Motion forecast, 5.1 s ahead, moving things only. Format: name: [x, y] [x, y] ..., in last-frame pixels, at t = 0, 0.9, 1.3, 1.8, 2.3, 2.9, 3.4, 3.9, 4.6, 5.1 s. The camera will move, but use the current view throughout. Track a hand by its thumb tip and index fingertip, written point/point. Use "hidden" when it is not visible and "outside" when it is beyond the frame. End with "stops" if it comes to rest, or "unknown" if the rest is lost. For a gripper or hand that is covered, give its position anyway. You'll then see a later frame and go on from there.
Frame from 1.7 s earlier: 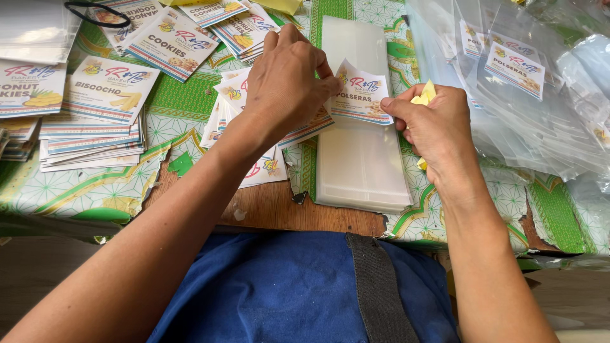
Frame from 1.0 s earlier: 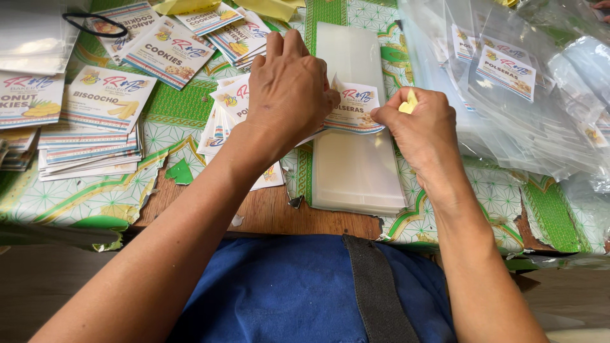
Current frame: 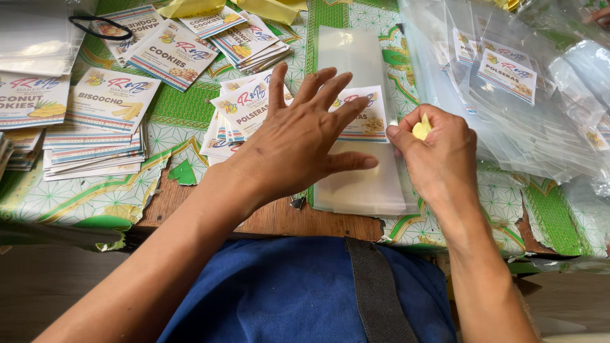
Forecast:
Polseras sticker label: [360, 114] [469, 10] [474, 23] [516, 73] stops
Polseras sticker label: [253, 105] [253, 105] [351, 28] [341, 94] [345, 104] [337, 65] [333, 55] [431, 71] [424, 88] [413, 95]
clear plastic bag: [360, 124] [476, 38] [469, 55] [517, 88] [517, 88] [517, 88] [517, 88] hidden hidden hidden
wad of yellow backing papers: [421, 129] [595, 116] [556, 98] [573, 106] [591, 115] [446, 112] [426, 130] [485, 117] [497, 108] [495, 105]
left hand: [373, 156]/[358, 89] [324, 86]/[313, 55] [349, 49]/[333, 19] [334, 111]/[313, 56] [357, 136]/[347, 105] [329, 54]/[322, 55] [306, 22]/[311, 39] [397, 53]/[410, 76] [425, 63]/[419, 76] [425, 66]/[418, 80]
right hand: [394, 128]/[401, 136] outside [542, 59]/[543, 68] [597, 105]/[591, 101] [542, 85]/[528, 76] [397, 109]/[406, 106] [382, 134]/[401, 140] [433, 74]/[431, 73] [435, 85]/[445, 80] [439, 87]/[446, 82]

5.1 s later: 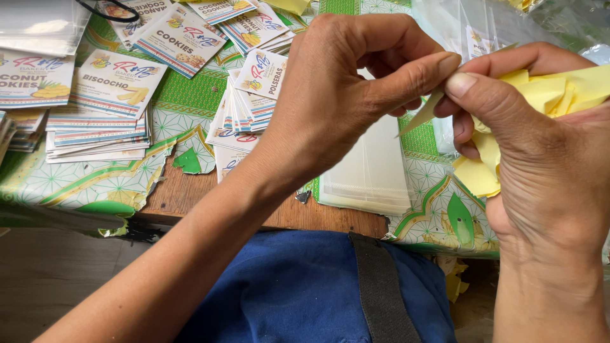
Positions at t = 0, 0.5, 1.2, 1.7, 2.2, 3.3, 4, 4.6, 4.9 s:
Polseras sticker label: [446, 86] [460, 83] [474, 66] [473, 56] [426, 74] [393, 15] [423, 49] [375, 117] [372, 116]
wad of yellow backing papers: [519, 105] [517, 114] [525, 108] [520, 106] [507, 127] [519, 125] [477, 119] [441, 130] [438, 129]
left hand: [449, 59]/[439, 74] [459, 64]/[457, 73] [453, 60]/[449, 75] [437, 93]/[419, 82] [428, 44]/[416, 66] [331, 5]/[351, 27] [410, 80]/[385, 59] [354, 115]/[337, 109] [349, 111]/[333, 109]
right hand: [461, 83]/[468, 78] [479, 83]/[483, 77] [471, 84]/[479, 82] [444, 83]/[451, 85] [489, 67]/[484, 87] [555, 72]/[566, 53] [438, 80]/[438, 93] [397, 131]/[405, 139] [394, 131]/[403, 140]

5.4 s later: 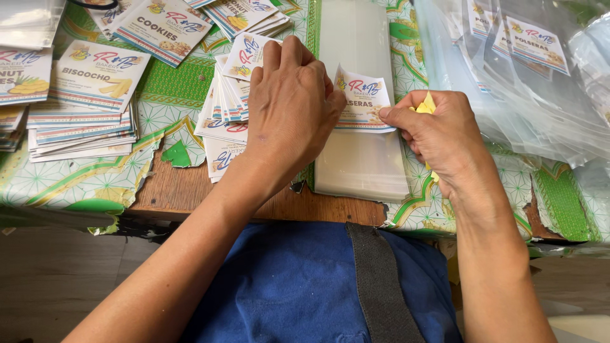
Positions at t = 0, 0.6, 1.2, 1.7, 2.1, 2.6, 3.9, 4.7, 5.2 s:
Polseras sticker label: [362, 101] [365, 101] [361, 106] [364, 110] [537, 33] [525, 58] stops
Polseras sticker label: [248, 57] [248, 57] [248, 57] [248, 57] [262, 62] [279, 67] outside [452, 72] [448, 72]
clear plastic bag: [358, 103] [358, 103] [358, 103] [358, 103] [537, 58] [526, 69] stops
wad of yellow backing papers: [426, 107] [425, 109] [412, 118] [425, 116] [599, 123] [598, 144] [533, 86] [547, 93] [536, 96]
left hand: [337, 94]/[320, 95] [335, 90]/[321, 92] [337, 93]/[321, 64] [347, 99]/[325, 51] [293, 91]/[282, 47] [275, 75]/[280, 58] outside [461, 16]/[455, 37] [463, 38]/[451, 46]
right hand: [381, 114]/[393, 125] [380, 114]/[389, 127] [377, 113]/[394, 136] [393, 111]/[406, 120] [587, 45]/[588, 49] [595, 54]/[596, 73] [455, 61]/[467, 55] [474, 46]/[479, 41] [472, 61]/[478, 61]

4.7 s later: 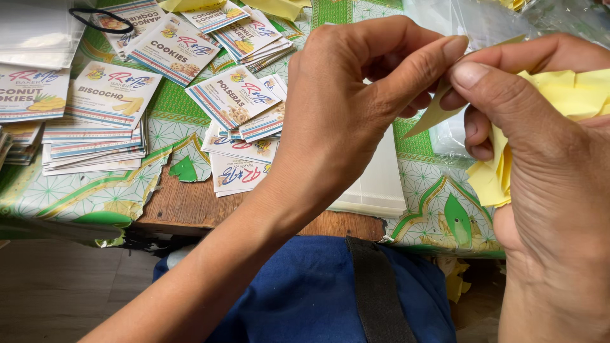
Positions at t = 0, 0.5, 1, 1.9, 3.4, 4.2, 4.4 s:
Polseras sticker label: [448, 95] [444, 95] [455, 92] [462, 94] [448, 57] [412, 41] [434, 54]
wad of yellow backing papers: [534, 114] [524, 117] [525, 119] [541, 114] [483, 121] [442, 140] [441, 140]
left hand: [455, 45]/[450, 63] [457, 64]/[446, 70] [455, 54]/[457, 80] [473, 55]/[461, 63] [411, 13]/[415, 40] [399, 57]/[388, 34] [422, 100]/[411, 82]
right hand: [467, 71]/[472, 67] [466, 84]/[472, 84] [482, 83]/[479, 87] [479, 83]/[491, 77] [462, 72]/[479, 87] [449, 70]/[433, 113] [434, 84]/[430, 106]

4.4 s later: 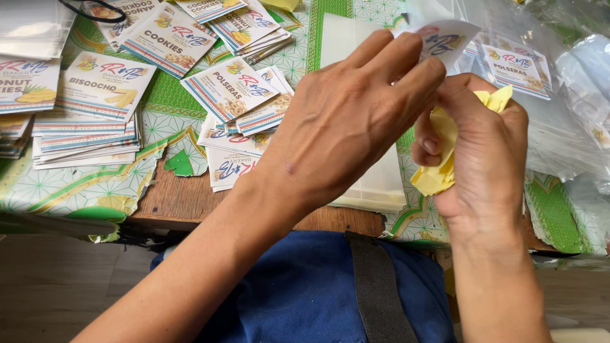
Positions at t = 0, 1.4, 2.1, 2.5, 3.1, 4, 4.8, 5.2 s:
Polseras sticker label: [443, 43] [360, 116] [363, 110] [358, 104] [361, 106] [584, 14] hidden hidden
Polseras sticker label: [230, 89] [230, 89] [230, 89] [230, 89] [230, 89] hidden [355, 15] [485, 79]
clear plastic bag: [376, 171] [376, 171] [376, 171] [376, 171] [376, 171] [581, 48] hidden hidden
wad of yellow backing papers: [448, 133] [414, 115] [422, 119] [418, 122] [441, 117] outside [573, 126] [565, 110]
left hand: [431, 91]/[419, 73] [337, 96]/[325, 77] [378, 134]/[359, 79] [404, 170]/[400, 99] [384, 189]/[389, 146] [344, 36]/[335, 12] outside [454, 27]/[458, 64]
right hand: [442, 75]/[437, 98] [377, 122]/[399, 140] [397, 118]/[402, 131] [399, 121]/[403, 111] [408, 117]/[409, 113] [523, 90]/[536, 70] [540, 56]/[541, 54] [497, 59]/[494, 54]

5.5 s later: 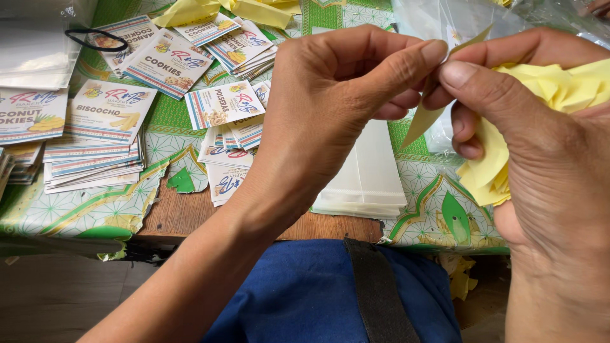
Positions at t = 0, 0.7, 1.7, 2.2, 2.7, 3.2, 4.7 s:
Polseras sticker label: [438, 88] [426, 110] [402, 64] [408, 61] [360, 38] [359, 47] [352, 116]
wad of yellow backing papers: [524, 110] [527, 105] [481, 116] [488, 137] [475, 117] [431, 105] [407, 123]
left hand: [431, 46]/[432, 62] [434, 70]/[426, 74] [395, 11]/[401, 26] [349, 25]/[359, 50] outside/[325, 22] [328, 16]/[336, 37] [324, 123]/[313, 117]
right hand: [454, 69]/[458, 63] [448, 85]/[455, 78] [456, 51]/[465, 80] [496, 90]/[539, 71] [479, 61]/[475, 61] [369, 94]/[397, 99] [381, 128]/[385, 130]

